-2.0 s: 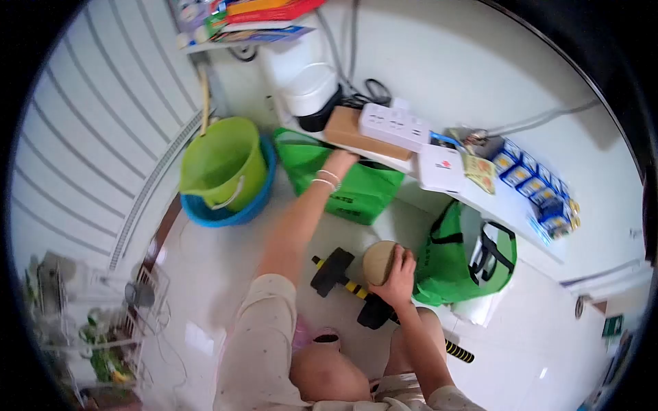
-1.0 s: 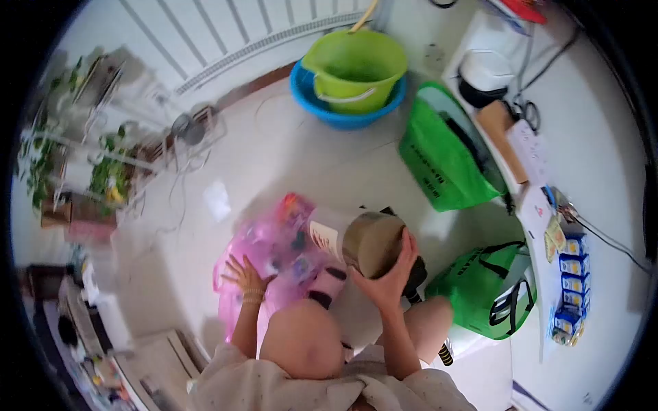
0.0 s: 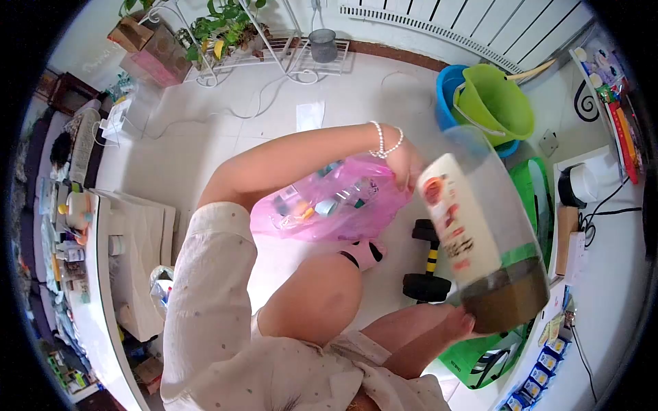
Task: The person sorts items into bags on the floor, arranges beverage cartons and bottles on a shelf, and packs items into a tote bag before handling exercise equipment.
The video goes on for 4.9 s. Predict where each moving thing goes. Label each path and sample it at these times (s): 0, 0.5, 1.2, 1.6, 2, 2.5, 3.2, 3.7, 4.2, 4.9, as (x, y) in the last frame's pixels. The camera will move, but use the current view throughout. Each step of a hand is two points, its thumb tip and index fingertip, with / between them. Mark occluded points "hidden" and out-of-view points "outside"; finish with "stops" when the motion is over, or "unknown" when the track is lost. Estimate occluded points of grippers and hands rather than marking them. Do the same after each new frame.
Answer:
clear plastic jar with gold lid: (483, 231) (382, 206) (376, 218) (362, 208) (354, 214) (354, 214) (354, 214) (354, 214) (354, 214) hidden
pink plastic bag: (334, 200) (313, 200) (359, 199) (351, 200) (370, 185) (369, 199) (343, 203) (338, 203) (351, 197) (444, 217)
flat white packet: (311, 116) (311, 116) (311, 116) (311, 116) (311, 116) (363, 139) (171, 213) (140, 300) (165, 293) hidden
left hand: (386, 188)/(409, 188) (407, 168)/(432, 170) (441, 244)/(464, 247) (395, 171)/(408, 161) (310, 140)/(307, 135) (346, 159)/(351, 150) (164, 254)/(151, 245) (206, 284)/(207, 281) (244, 242)/(229, 228) (441, 123)/(443, 138)
right hand: (474, 309)/(527, 293) (401, 263)/(443, 206) (331, 204)/(333, 192) (381, 217)/(382, 197) (411, 214)/(418, 193) (421, 204)/(424, 185) (421, 190)/(429, 170) (414, 194)/(418, 176) (446, 208)/(456, 204) (448, 145)/(447, 135)

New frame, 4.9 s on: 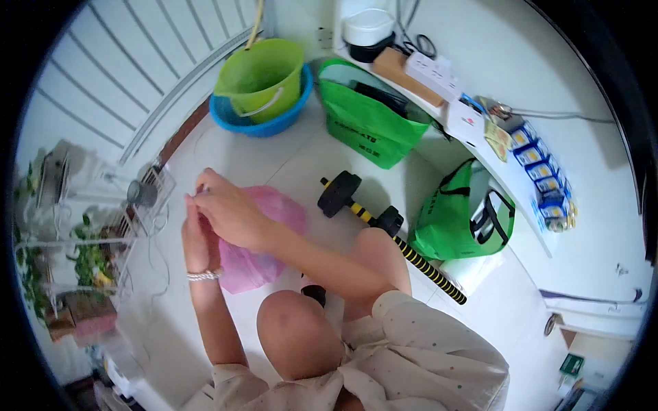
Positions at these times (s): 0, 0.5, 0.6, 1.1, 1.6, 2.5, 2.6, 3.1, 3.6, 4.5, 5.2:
pink plastic bag: (257, 241) (258, 195) (263, 182) (285, 155) (290, 160) (284, 153) stops
small brown wrappers: (498, 110) (498, 110) (498, 110) (498, 110) (502, 105) (446, 199) (427, 193) (406, 209) (450, 211) hidden hidden
yellow wrappers: (498, 140) (498, 140) (498, 140) (498, 140) (498, 140) (498, 140) (498, 140) (492, 134) (464, 177) (398, 189) (387, 185)
long blue strip: (472, 104) (472, 104) (472, 104) (472, 104) (472, 104) (472, 104) (472, 104) (472, 104) (472, 104) (472, 104) (460, 93)
left hand: (191, 196)/(211, 192) (190, 128)/(190, 131) (199, 112)/(197, 120) (250, 88)/(259, 82) (259, 124)/(266, 122) (455, 162)/(468, 179) (438, 172)/(449, 178) (417, 188)/(420, 197) (451, 182)/(457, 191) (398, 172)/(406, 176) (386, 170)/(395, 172)
right hand: (204, 206)/(197, 200) (341, 208)/(342, 197) (379, 222)/(380, 213) (492, 186)/(497, 171) (498, 122)/(496, 105) (460, 218)/(466, 213) (472, 207)/(481, 196) (497, 152)/(500, 142) (466, 207)/(473, 192) (492, 104)/(493, 100) (481, 97)/(484, 99)

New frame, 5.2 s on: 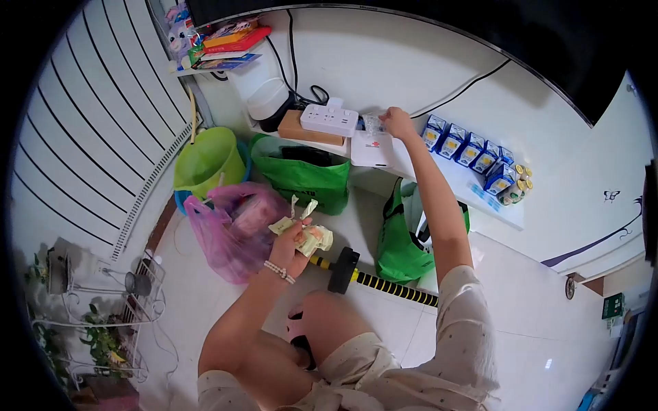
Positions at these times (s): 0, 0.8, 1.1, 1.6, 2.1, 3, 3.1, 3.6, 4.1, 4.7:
yellow wrappers: (303, 231) (305, 231) (308, 231) (289, 251) (226, 364) outside outside outside outside outside
long blue strip: (361, 122) (374, 115) (381, 145) (325, 185) (181, 344) (164, 318) (167, 327) (175, 325) (187, 326) (198, 324)
clear plastic wrapper: (374, 124) (411, 137) (425, 174) (401, 203) (220, 339) outside outside outside hidden hidden
left hand: (297, 219)/(307, 218) (298, 218)/(308, 218) (302, 220)/(311, 219) (279, 239)/(286, 237) (223, 355)/(225, 349) outside outside outside outside outside
right hand: (380, 116)/(385, 117) (425, 134)/(427, 136) (440, 169)/(440, 170) (412, 193)/(413, 193) (237, 338)/(234, 332) (206, 339)/(198, 331) (205, 342)/(198, 334) (210, 333)/(205, 328) (223, 335)/(219, 331) (232, 331)/(229, 327)

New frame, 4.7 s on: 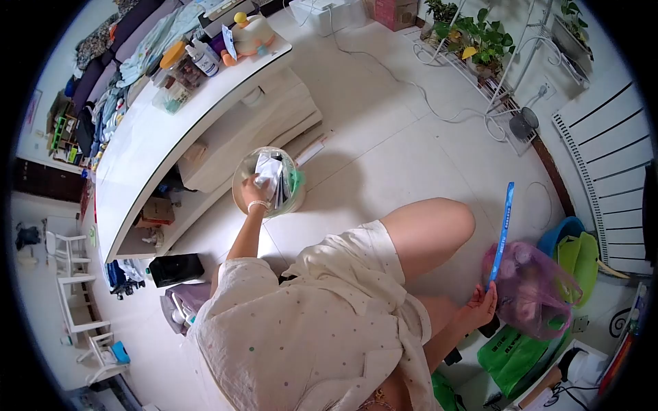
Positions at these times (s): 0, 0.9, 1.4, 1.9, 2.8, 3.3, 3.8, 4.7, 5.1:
long blue strip: (503, 233) (528, 217) (529, 215) (492, 168) (231, 134) (237, 125) stops
small clear plastic cup: (253, 98) (253, 98) (253, 98) (253, 98) hidden hidden hidden (189, 88) (188, 87)
left hand: (268, 183)/(258, 176) (352, 185)/(353, 183) (357, 188)/(355, 189) (274, 185)/(270, 189) (228, 128)/(236, 129) (233, 105)/(216, 114) (232, 116)/(212, 121) (205, 88)/(181, 99) (210, 140)/(199, 144)
right hand: (491, 287)/(492, 281) (517, 267)/(516, 260) (514, 260)/(513, 254) (492, 228)/(491, 221) (437, 202)/(434, 196) (445, 215)/(443, 210) (446, 200)/(444, 196) (443, 208)/(442, 204) (439, 205)/(437, 201)

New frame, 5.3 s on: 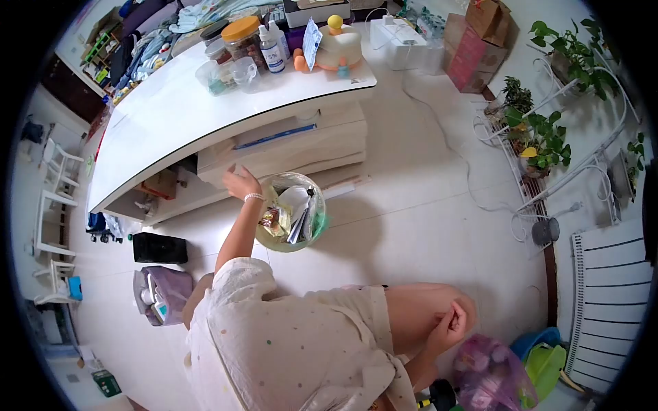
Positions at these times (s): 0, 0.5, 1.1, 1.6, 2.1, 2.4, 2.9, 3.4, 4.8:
left hand: (243, 162)/(234, 162) (474, 298)/(488, 295) outside outside outside outside outside outside outside
right hand: (452, 307)/(452, 301) (461, 387)/(451, 381) outside outside outside outside outside outside outside

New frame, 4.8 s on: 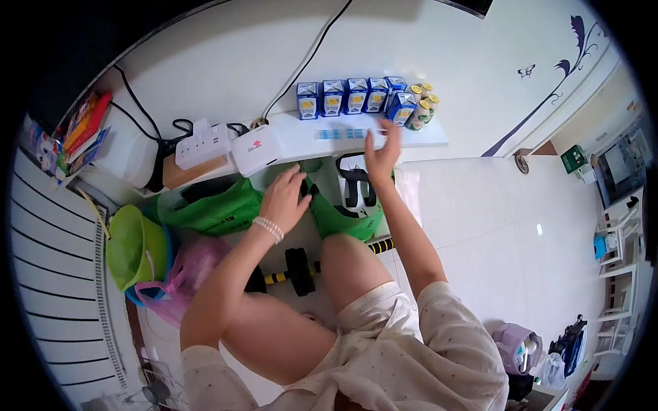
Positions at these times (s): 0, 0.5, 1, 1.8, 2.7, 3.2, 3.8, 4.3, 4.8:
blue drink carton: (401, 108) (398, 105) (315, 112) (309, 107) (307, 112) (307, 116) (309, 115) stops
blue drink carton: (395, 87) (395, 87) (395, 87) (395, 87) (395, 87) (393, 92) (397, 92) (335, 107) (336, 107)
left hand: (306, 192)/(303, 174) (293, 156)/(291, 156) (296, 159)/(296, 155) (296, 156)/(296, 157) (316, 118)/(303, 108) (319, 122)/(295, 106) (322, 120)/(296, 105) (322, 121)/(299, 102) (336, 121)/(286, 99)
right hand: (365, 133)/(379, 116) (393, 102)/(412, 92) (304, 110)/(332, 92) (298, 116)/(321, 97) (356, 142)/(348, 132) (400, 94)/(394, 73) (405, 94)/(401, 76) (337, 112)/(333, 89) (377, 92)/(378, 73)

